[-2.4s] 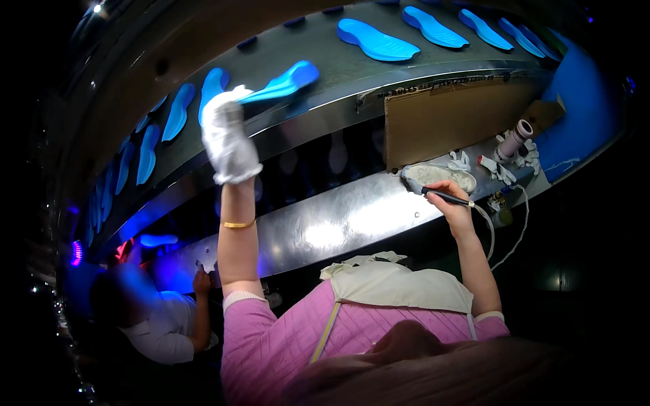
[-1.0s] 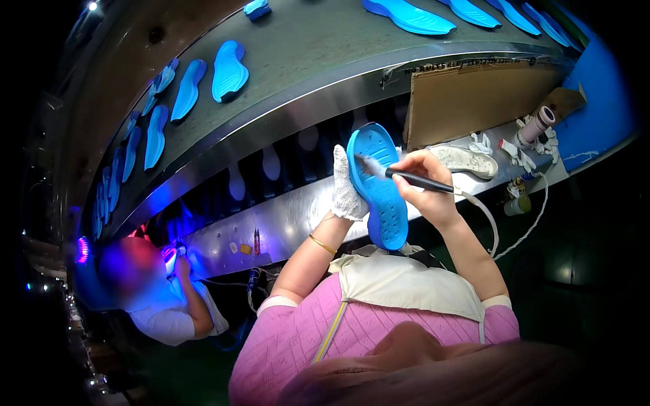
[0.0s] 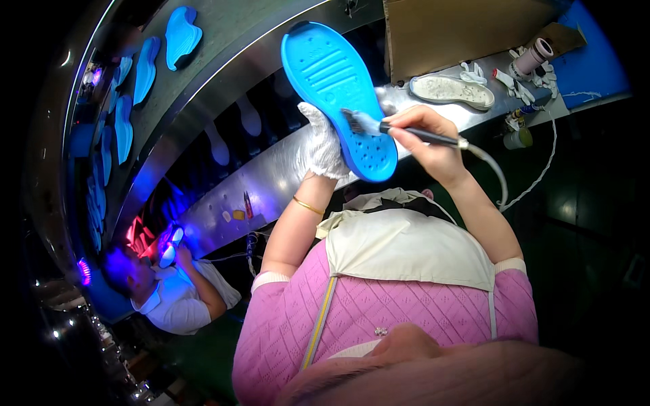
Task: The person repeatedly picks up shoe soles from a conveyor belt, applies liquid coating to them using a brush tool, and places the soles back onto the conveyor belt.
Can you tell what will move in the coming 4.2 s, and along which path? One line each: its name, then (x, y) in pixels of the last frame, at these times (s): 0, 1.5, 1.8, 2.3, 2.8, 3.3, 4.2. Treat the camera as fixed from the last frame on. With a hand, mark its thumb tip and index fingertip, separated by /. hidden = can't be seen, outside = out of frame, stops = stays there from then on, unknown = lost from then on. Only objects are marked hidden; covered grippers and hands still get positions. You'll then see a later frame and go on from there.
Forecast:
black-handled brush with feed tube: (406, 131) (414, 112) (425, 104) (455, 114) (437, 120) (408, 159) (426, 139)
blue shoe sole: (340, 101) (377, 79) (376, 86) (343, 112) (385, 120) (363, 101) hidden
left hand: (301, 102)/(359, 91) (372, 45)/(388, 63) (375, 52)/(386, 65) (320, 72)/(375, 80) (342, 85)/(385, 83) (313, 75)/(368, 65) unknown
right hand: (395, 132)/(396, 124) (405, 122)/(404, 118) (414, 116)/(415, 111) (443, 116)/(449, 105) (419, 116)/(432, 95) (394, 158)/(396, 142) (406, 139)/(415, 131)

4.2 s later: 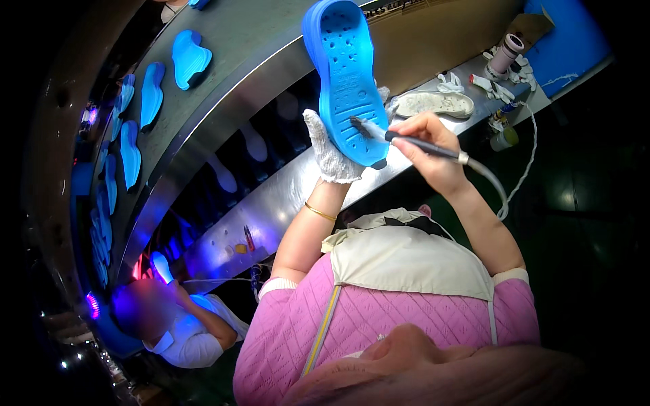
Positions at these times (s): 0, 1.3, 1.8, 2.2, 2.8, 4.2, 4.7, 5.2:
black-handled brush with feed tube: (411, 142) (391, 148) (421, 133) (406, 170) (433, 90) (372, 337) (349, 320) (424, 116)
blue shoe sole: hidden (378, 87) (388, 120) (364, 88) (383, 111) outside stops
blue shoe sole: (190, 59) (190, 59) (190, 59) (190, 59) (190, 59) (190, 59) (182, 53) (260, 213)
right hand: (394, 145)/(401, 136) (383, 159)/(381, 156) (415, 150)/(412, 144) (397, 163)/(392, 157) (423, 78)/(422, 74) (351, 378)/(258, 349) (358, 323)/(340, 329) (414, 124)/(417, 111)

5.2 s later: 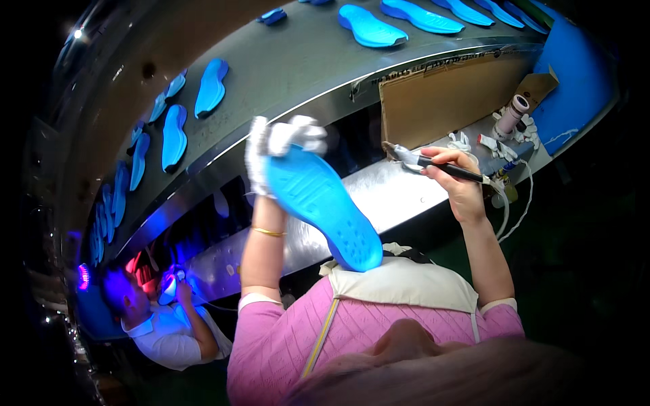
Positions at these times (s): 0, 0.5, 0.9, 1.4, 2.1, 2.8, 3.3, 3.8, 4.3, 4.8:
black-handled brush with feed tube: (439, 165) (405, 157) (387, 177) (399, 207) (394, 209) (401, 201) (392, 208) (403, 188) (418, 190) (414, 204)
blue shoe sole: (325, 208) (376, 194) (369, 192) (364, 208) (329, 160) (333, 147) (371, 159) (369, 171) (332, 178) (380, 198)
left hand: (251, 128)/(278, 148) (323, 162)/(367, 149) (323, 161)/(360, 152) (320, 177)/(368, 179) (290, 172)/(348, 139) (294, 165)/(363, 134) (363, 132)/(381, 148) (368, 138)/(379, 153) (307, 150)/(353, 153) (343, 169)/(383, 167)
right hand: (431, 171)/(434, 161) (389, 158)/(394, 148) (376, 182)/(377, 166) (388, 212)/(389, 202) (382, 216)/(383, 208) (392, 209)/(392, 204) (386, 218)/(385, 215) (395, 203)/(395, 200) (406, 197)/(409, 183) (397, 198)/(404, 183)

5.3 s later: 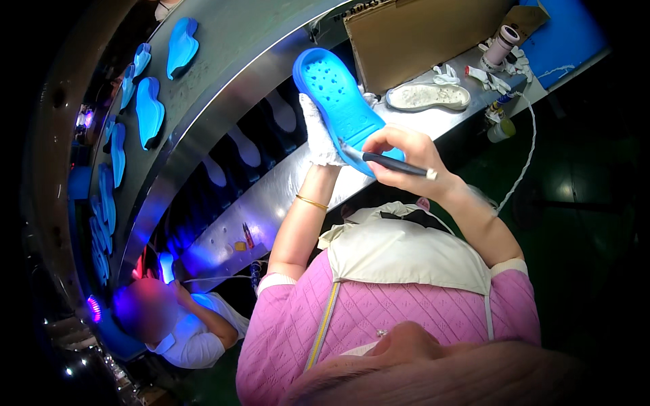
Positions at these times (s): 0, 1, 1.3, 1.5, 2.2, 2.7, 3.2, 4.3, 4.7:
black-handled brush with feed tube: (389, 162) (385, 163) (391, 154) (395, 144) (386, 155) (392, 142) (417, 133) (418, 128) (410, 155)
blue shoe sole: (345, 112) (326, 82) (317, 84) (312, 89) (361, 82) (392, 116) (394, 113) (347, 105) (329, 105)
left hand: (294, 97)/(342, 79) (279, 109)/(335, 68) (268, 106)/(329, 64) (266, 103)/(329, 63) (305, 70)/(347, 72) (356, 82)/(370, 95) (349, 90)/(379, 101) (306, 103)/(358, 101) (291, 105)/(348, 91)
right hand: (379, 158)/(376, 143) (371, 161)/(374, 153) (376, 156)/(377, 149) (379, 154)/(380, 146) (378, 164)/(376, 159) (389, 157)/(387, 154) (405, 148)/(403, 140) (409, 137)/(408, 132) (398, 162)/(397, 154)

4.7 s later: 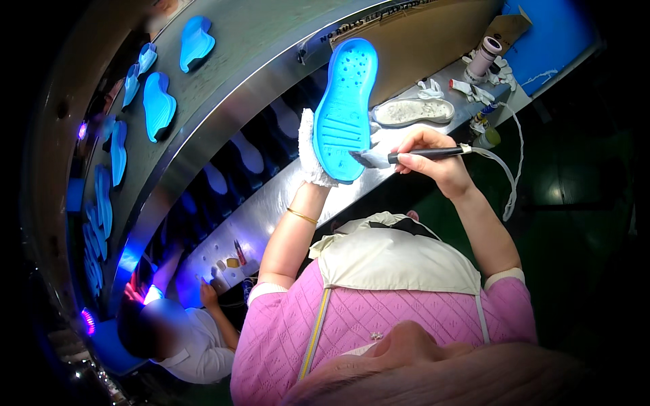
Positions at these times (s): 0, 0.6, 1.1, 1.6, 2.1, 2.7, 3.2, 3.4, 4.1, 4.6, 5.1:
black-handled brush with feed tube: (411, 155) (398, 156) (390, 164) (422, 135) (449, 127) (410, 137) (428, 130) (409, 136) (366, 153) (360, 188) (384, 179)
blue shoe sole: (345, 111) (348, 118) (352, 121) (359, 135) (329, 65) outside stops
blue shoe sole: (196, 43) (196, 43) (196, 43) (196, 43) (196, 43) (193, 42) (189, 139) (274, 203) (348, 170) (329, 173) (328, 151)
left hand: (303, 111)/(354, 101) (305, 118)/(357, 107) (311, 120)/(359, 112) (323, 122)/(369, 127) (282, 60)/(343, 51) (207, 70)/(200, 64) (100, 165)/(121, 143) (185, 126)/(216, 149) (282, 139)/(328, 121) (274, 135)/(329, 125) (291, 153)/(342, 141)
right hand: (402, 161)/(400, 155) (391, 157)/(390, 151) (384, 173)/(381, 164) (410, 141)/(410, 135) (434, 128)/(437, 125) (402, 144)/(404, 132) (413, 128)/(419, 115) (400, 138)/(407, 127) (350, 154)/(357, 138) (352, 191)/(351, 180) (370, 187)/(372, 179)

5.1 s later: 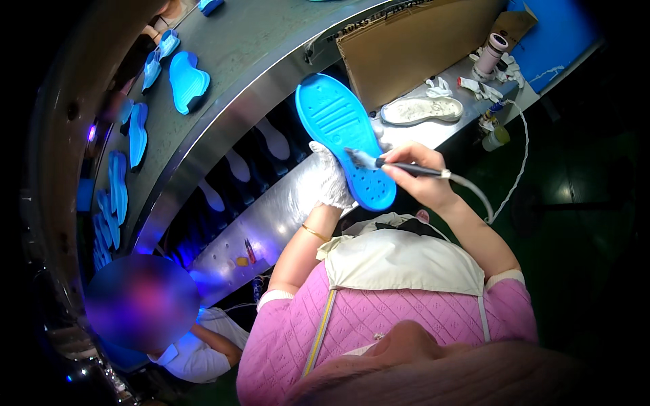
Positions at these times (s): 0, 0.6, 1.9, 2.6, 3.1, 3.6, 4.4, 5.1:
black-handled brush with feed tube: (399, 165) (398, 158) (404, 155) (421, 138) (407, 138) (405, 168) (415, 157) (402, 165)
blue shoe sole: (345, 140) (298, 121) (359, 125) (345, 140) (376, 147) (361, 144) (347, 103) (338, 95)
left hand: (310, 142)/(358, 131) (261, 146)/(327, 93) (355, 93)/(366, 105) (318, 126)/(357, 120) (336, 121)/(374, 116) (318, 120)/(366, 107) (300, 131)/(359, 92) (289, 112)/(352, 84)
right hand: (386, 173)/(388, 166) (387, 168)/(388, 161) (398, 169)/(396, 166) (410, 137)/(415, 127) (392, 146)/(397, 131) (395, 173)/(395, 159) (396, 168)/(402, 160) (392, 172)/(393, 163)

